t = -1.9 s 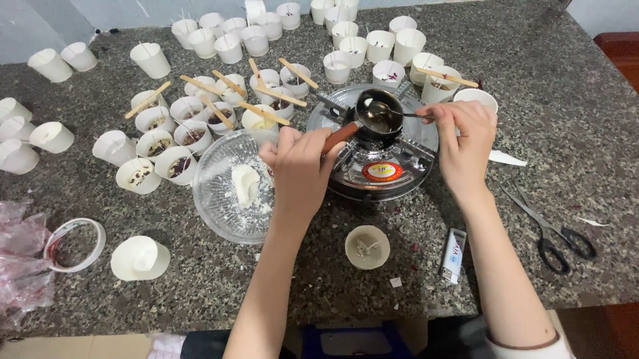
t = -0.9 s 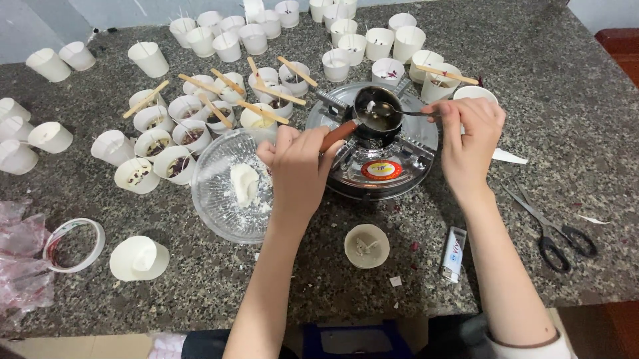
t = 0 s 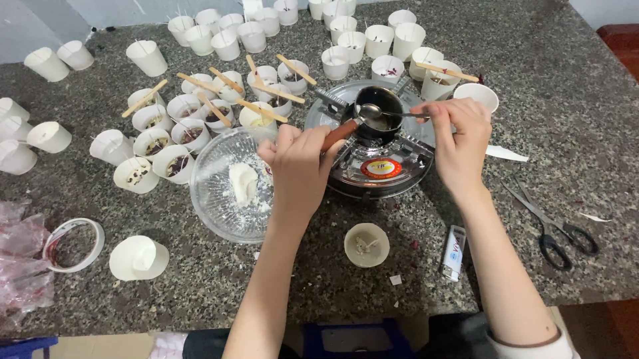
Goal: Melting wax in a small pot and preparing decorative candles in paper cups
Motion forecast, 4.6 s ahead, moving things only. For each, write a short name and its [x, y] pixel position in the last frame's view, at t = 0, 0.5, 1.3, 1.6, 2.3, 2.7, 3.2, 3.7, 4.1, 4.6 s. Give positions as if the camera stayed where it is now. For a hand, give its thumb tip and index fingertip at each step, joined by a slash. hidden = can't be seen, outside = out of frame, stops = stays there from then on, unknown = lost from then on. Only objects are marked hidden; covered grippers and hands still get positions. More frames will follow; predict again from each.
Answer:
metal spoon: [395, 114] [393, 116] [405, 107] [405, 106] [405, 107] [397, 114] [404, 116] [407, 107] [401, 111] [396, 118]
right hand: [434, 100]/[414, 112] [432, 101]/[411, 113] [445, 92]/[425, 106] [450, 92]/[428, 104] [453, 94]/[431, 108] [433, 97]/[414, 106] [452, 92]/[430, 107] [456, 90]/[431, 103] [450, 92]/[425, 105] [441, 96]/[419, 113]

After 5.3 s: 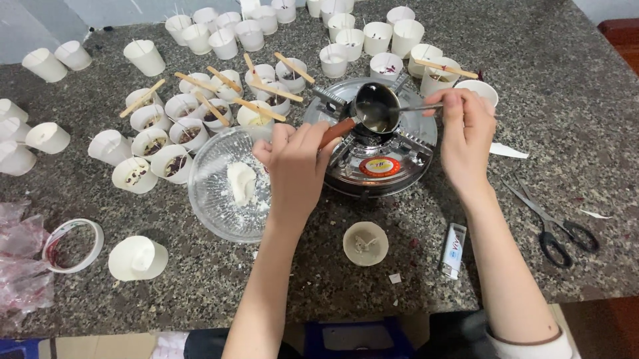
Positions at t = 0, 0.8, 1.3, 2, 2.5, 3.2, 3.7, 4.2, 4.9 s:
metal spoon: [401, 110] [402, 107] [403, 116] [400, 121] [400, 108] [404, 115] [403, 118] [401, 123] [404, 116]
right hand: [453, 90]/[428, 100] [446, 97]/[427, 107] [446, 100]/[426, 112] [442, 102]/[423, 117] [437, 98]/[421, 108] [453, 93]/[429, 108] [445, 98]/[428, 114] [446, 98]/[425, 113] [450, 98]/[428, 112]

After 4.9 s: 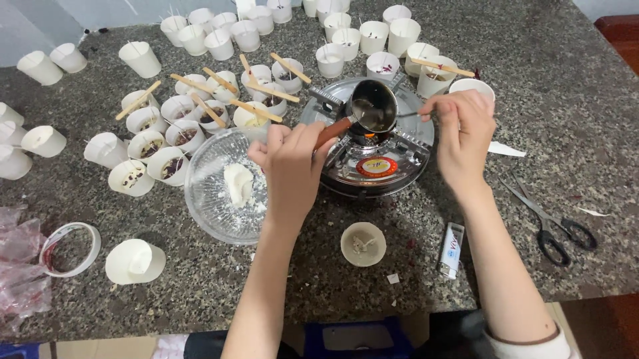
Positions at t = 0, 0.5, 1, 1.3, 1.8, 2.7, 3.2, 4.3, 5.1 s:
metal spoon: [399, 116] [398, 108] [404, 105] [404, 105] [404, 105] [404, 105] [404, 105] [392, 90] [395, 99]
small dark fragrance bottle: hidden hidden [464, 144] [466, 143] [479, 78] [471, 52] [456, 147] stops
right hand: [447, 98]/[424, 112] [444, 94]/[422, 106] [519, 93]/[492, 63] [450, 162]/[478, 141] [463, 76]/[474, 51] [453, 71]/[480, 39] [436, 161]/[464, 140] [420, 63]/[398, 86] [425, 68]/[404, 86]

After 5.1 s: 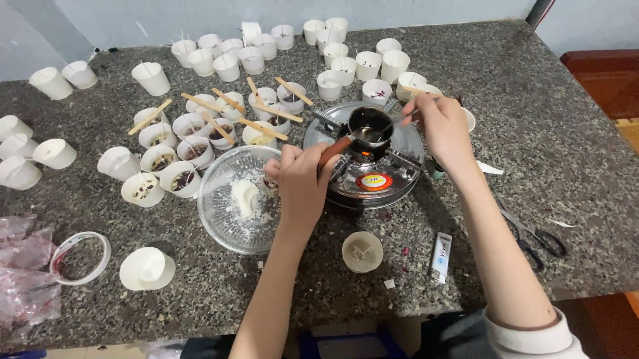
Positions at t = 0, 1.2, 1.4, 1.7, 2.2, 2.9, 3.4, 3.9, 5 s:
small metal pot with wooden handle: [369, 130] [369, 128] [365, 129] [369, 120] [422, 142] [398, 125] [390, 129] [434, 204] [430, 228]
metal spoon: [392, 125] [388, 123] [388, 123] [388, 123] [388, 123] [388, 123] [388, 123] [388, 123] [461, 194]
paper cup with wick: [362, 252] [362, 252] [362, 252] [362, 252] [362, 252] [362, 252] [383, 246] [395, 249] [395, 249]
left hand: [342, 155]/[329, 145] [341, 153]/[327, 147] [336, 151]/[324, 148] [337, 147]/[324, 144] [389, 196]/[383, 181] [397, 274]/[355, 228] [404, 254]/[363, 217] [416, 221]/[414, 216] [472, 204]/[475, 183]
right hand: [417, 99]/[399, 113] [409, 105]/[407, 100] [410, 121]/[431, 108] [413, 183]/[398, 189] [399, 195]/[372, 200] [423, 172]/[419, 201] [421, 178]/[410, 200] [500, 246]/[475, 257] [478, 277]/[476, 267]

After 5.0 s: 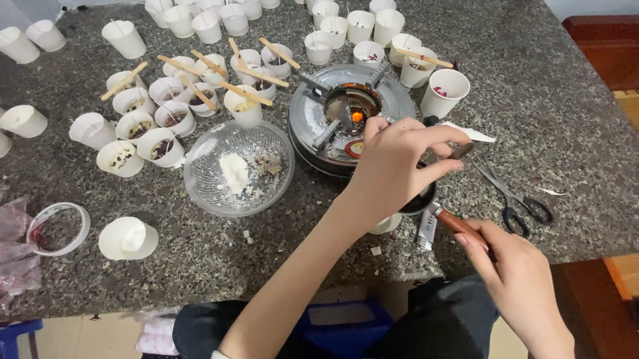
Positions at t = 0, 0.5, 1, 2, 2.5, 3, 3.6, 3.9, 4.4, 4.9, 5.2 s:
small metal pot with wooden handle: [417, 194] [406, 191] [410, 184] [421, 169] [417, 172] [439, 174] [440, 157] stops
metal spoon: [449, 158] [395, 161] [377, 172] hidden hidden [418, 175] [428, 174] stops
left hand: [459, 167]/[463, 144] [409, 162]/[404, 160] [400, 169]/[391, 171] [385, 171]/[379, 175] [398, 173]/[382, 174] [421, 203]/[422, 181] [325, 209]/[332, 202] [322, 215]/[328, 211] [322, 210]/[326, 204] [320, 212]/[314, 198] [323, 211]/[323, 199]
right hand: [463, 242]/[462, 232] [457, 242]/[459, 228] [459, 241]/[464, 225] [468, 236]/[476, 223] [464, 228]/[457, 222] [481, 219]/[463, 233] [446, 213]/[473, 190] [440, 214]/[472, 198] [442, 82]/[442, 80] [444, 88]/[445, 82] [468, 58]/[464, 71]

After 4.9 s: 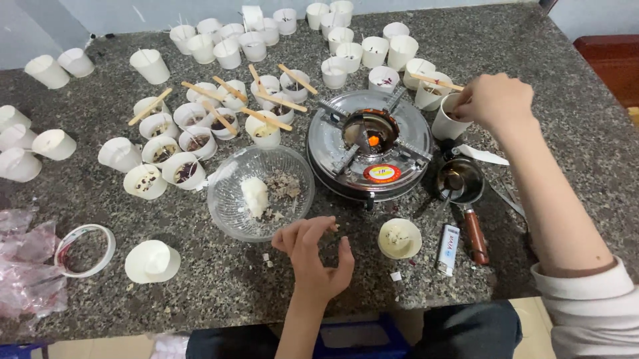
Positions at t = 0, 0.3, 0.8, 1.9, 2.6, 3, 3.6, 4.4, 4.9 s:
dried red flower petal: hidden [474, 97] [414, 233] [391, 245] [389, 243] [388, 240] [391, 244] stops
black-handled scissors: [513, 206] [513, 206] [513, 206] [534, 231] [563, 228] [601, 235] [411, 278] stops
left hand: [341, 238]/[335, 224] [344, 238]/[344, 225] [408, 245]/[409, 234] [381, 249]/[381, 242] [378, 246]/[379, 242] [379, 246]/[378, 238] [377, 244]/[379, 243] [380, 245]/[382, 244] [384, 246]/[385, 244]
right hand: [458, 111]/[459, 104] [484, 86]/[480, 98] [424, 229]/[419, 227] [547, 256]/[558, 254] [572, 255]/[582, 249] [576, 259]/[580, 263] [411, 305]/[430, 332] [404, 300]/[423, 328] [404, 302]/[432, 325]

